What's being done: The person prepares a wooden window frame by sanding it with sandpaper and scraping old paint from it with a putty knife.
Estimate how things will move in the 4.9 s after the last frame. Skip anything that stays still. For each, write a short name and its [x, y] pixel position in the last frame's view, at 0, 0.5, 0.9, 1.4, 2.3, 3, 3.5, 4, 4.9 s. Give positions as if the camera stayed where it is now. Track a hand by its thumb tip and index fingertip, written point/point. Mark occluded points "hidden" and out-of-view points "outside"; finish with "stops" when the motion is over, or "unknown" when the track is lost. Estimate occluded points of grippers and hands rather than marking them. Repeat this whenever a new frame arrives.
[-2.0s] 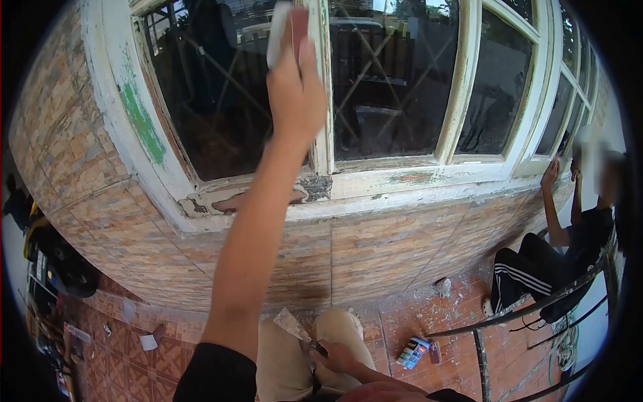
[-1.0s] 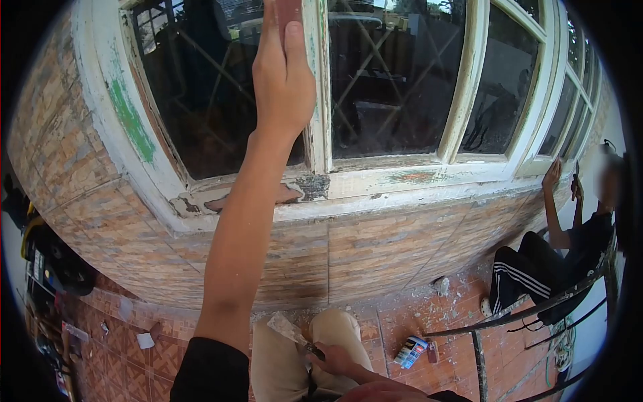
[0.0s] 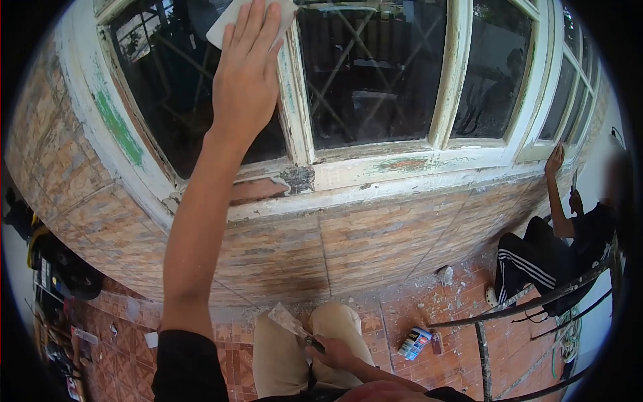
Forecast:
folded sandpaper sheet: [246, 18] [242, 23] [282, 130] [282, 146] [299, 139] [261, 295] [263, 293] [211, 250] [262, 27]
putty knife with dark handle: [295, 327] [296, 329] [295, 328] [293, 329] [296, 330] [266, 42] [95, 152] [319, 330] [338, 333]
left hand: [270, 53]/[279, 18] [266, 62]/[278, 26] [295, 159]/[295, 127] [279, 180]/[296, 145] [296, 167]/[312, 140] [264, 303]/[261, 293] [266, 304]/[263, 297] [224, 267]/[218, 234] [282, 52]/[279, 16]
right hand: [308, 351]/[315, 342] [307, 350]/[315, 341] [309, 350]/[316, 341] [306, 350]/[314, 342] [310, 349]/[315, 336] [338, 100]/[310, 60] [148, 194]/[119, 166] [330, 351]/[332, 335] [332, 344]/[340, 326]

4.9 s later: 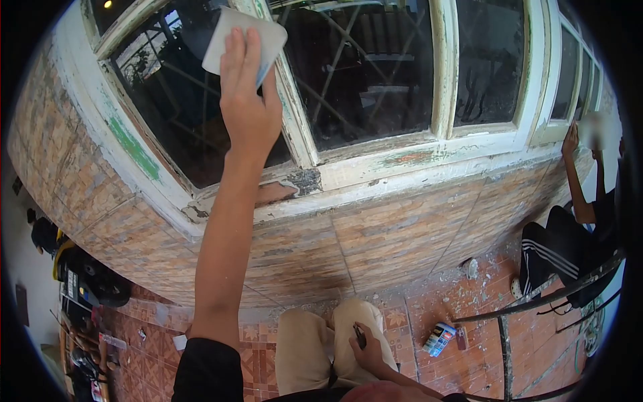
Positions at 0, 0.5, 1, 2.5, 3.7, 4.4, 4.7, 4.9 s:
folded sandpaper sheet: [244, 45] [250, 74] [230, 22] [228, 41] [260, 153] [318, 317] [314, 312] [311, 307]
putty knife with dark handle: [357, 330] [356, 329] [354, 326] [350, 319] [351, 323] [354, 310] [362, 297] [364, 200]
left hand: [268, 65]/[257, 33] [276, 92]/[269, 54] [271, 27]/outside [255, 53]/[231, 19] [279, 185]/[282, 149] [317, 310]/[316, 296] [315, 312]/[312, 299] [313, 310]/[311, 298]
right hand: [351, 340]/[359, 323] [351, 341]/[358, 323] [352, 341]/[359, 323] [352, 340]/[358, 324] [349, 338]/[355, 323] [362, 335]/[361, 321] [365, 320]/[367, 303] [361, 255]/[371, 223]

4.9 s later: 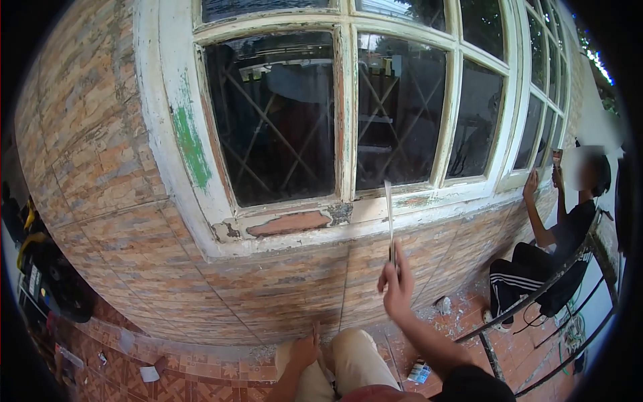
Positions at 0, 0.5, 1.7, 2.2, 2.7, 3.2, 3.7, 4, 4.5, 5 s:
folded sandpaper sheet: [315, 335] [315, 334] [314, 333] [314, 333] [314, 332] [314, 332] [313, 331] [305, 303] [335, 165] [336, 156]
putty knife with dark handle: [391, 226] [379, 48] [368, 12] [371, 14] [374, 16] [391, 30] [407, 46] [409, 283] [357, 334] [355, 335]
left hand: [319, 336]/[313, 327] [317, 335]/[312, 329] [317, 334]/[313, 337] [317, 336]/[313, 339] [316, 334]/[313, 338] [317, 335]/[314, 339] [314, 334]/[311, 338] [309, 310]/[308, 293] [334, 183]/[353, 157] [344, 164]/[340, 139]
right hand: [389, 267]/[395, 243] [388, 96]/[400, 64] [398, 43]/[390, 5] [355, 40]/[369, 3] [382, 55]/[389, 17] [358, 37]/[366, 17] [406, 101]/[422, 55] [398, 312]/[401, 304] [363, 357]/[366, 343] [362, 357]/[365, 344]

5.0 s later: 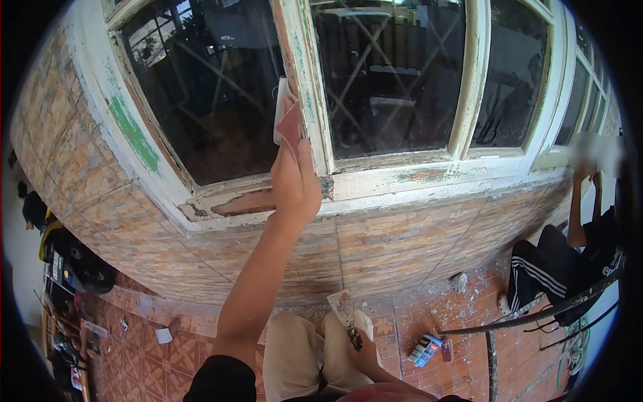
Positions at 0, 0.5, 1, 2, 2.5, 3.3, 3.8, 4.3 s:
folded sandpaper sheet: [288, 116] [271, 86] [271, 34] [247, 11] outside [250, 33] outside [248, 20]
left hand: [301, 126]/[295, 92] [304, 106]/[281, 66] [297, 68]/[286, 22] [277, 18]/outside [285, 11]/outside [289, 55]/[264, 23] [281, 20]/outside [287, 33]/[265, 1]

